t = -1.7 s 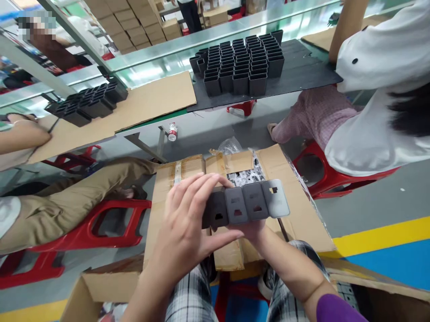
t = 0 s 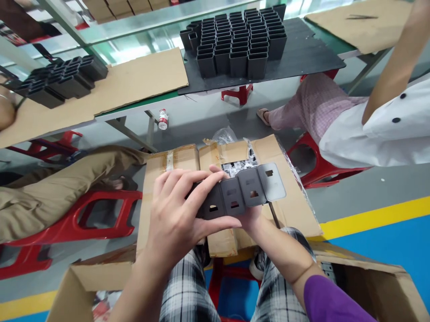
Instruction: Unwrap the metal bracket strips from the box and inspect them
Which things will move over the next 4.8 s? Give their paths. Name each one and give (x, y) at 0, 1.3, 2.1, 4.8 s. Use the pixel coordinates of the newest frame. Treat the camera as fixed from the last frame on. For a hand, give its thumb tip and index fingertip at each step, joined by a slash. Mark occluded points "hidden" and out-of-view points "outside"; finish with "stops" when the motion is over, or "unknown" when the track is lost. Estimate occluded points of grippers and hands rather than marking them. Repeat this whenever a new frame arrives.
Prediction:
row of five dark gray casings: (233, 196) (233, 194) (239, 187) (258, 195)
left hand: (235, 217)/(228, 174) (229, 225)/(193, 160) (218, 215)/(195, 172) (195, 176)/(213, 178)
right hand: (244, 179)/(210, 170) (245, 175)/(210, 167) (247, 167)/(220, 164) (244, 162)/(224, 152)

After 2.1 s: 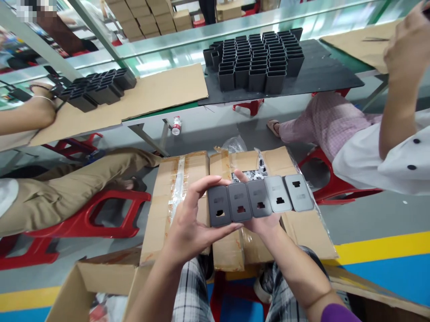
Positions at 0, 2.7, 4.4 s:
row of five dark gray casings: (259, 198) (279, 208) (264, 197)
left hand: (237, 225)/(219, 179) (220, 184)/(237, 187) (215, 179)/(211, 169)
right hand: (266, 178)/(238, 172) (262, 173)/(242, 161) (262, 181)/(256, 154)

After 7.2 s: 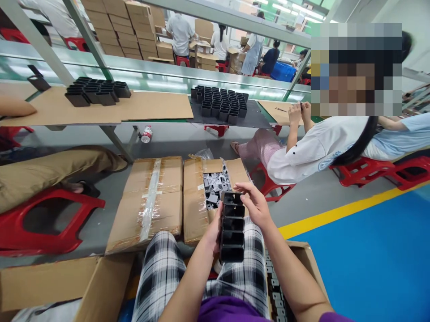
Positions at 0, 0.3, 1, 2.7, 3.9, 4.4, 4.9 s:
row of five dark gray casings: (232, 226) (237, 231) (241, 233) (253, 234) (255, 229) (258, 225) (256, 223)
right hand: (242, 196)/(235, 187) (247, 192)/(241, 184) (259, 201)/(243, 192) (266, 220)/(251, 187) (271, 220)/(253, 184) (270, 215)/(253, 185) (274, 193)/(255, 190)

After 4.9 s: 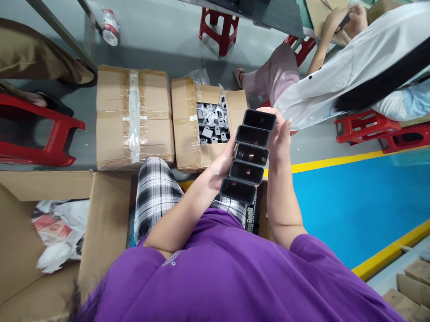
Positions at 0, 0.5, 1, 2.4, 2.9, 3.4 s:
row of five dark gray casings: (250, 156) (246, 153) (243, 152) (239, 147) (264, 151) (256, 164)
left hand: (238, 131)/(258, 141) (234, 125)/(257, 143) (229, 123)/(248, 139) (221, 124)/(245, 135) (259, 182)/(262, 103) (257, 190)/(262, 145)
right hand: (288, 119)/(259, 116) (262, 123)/(252, 127) (245, 168)/(242, 130) (242, 171)/(240, 122) (265, 145)/(243, 145) unknown

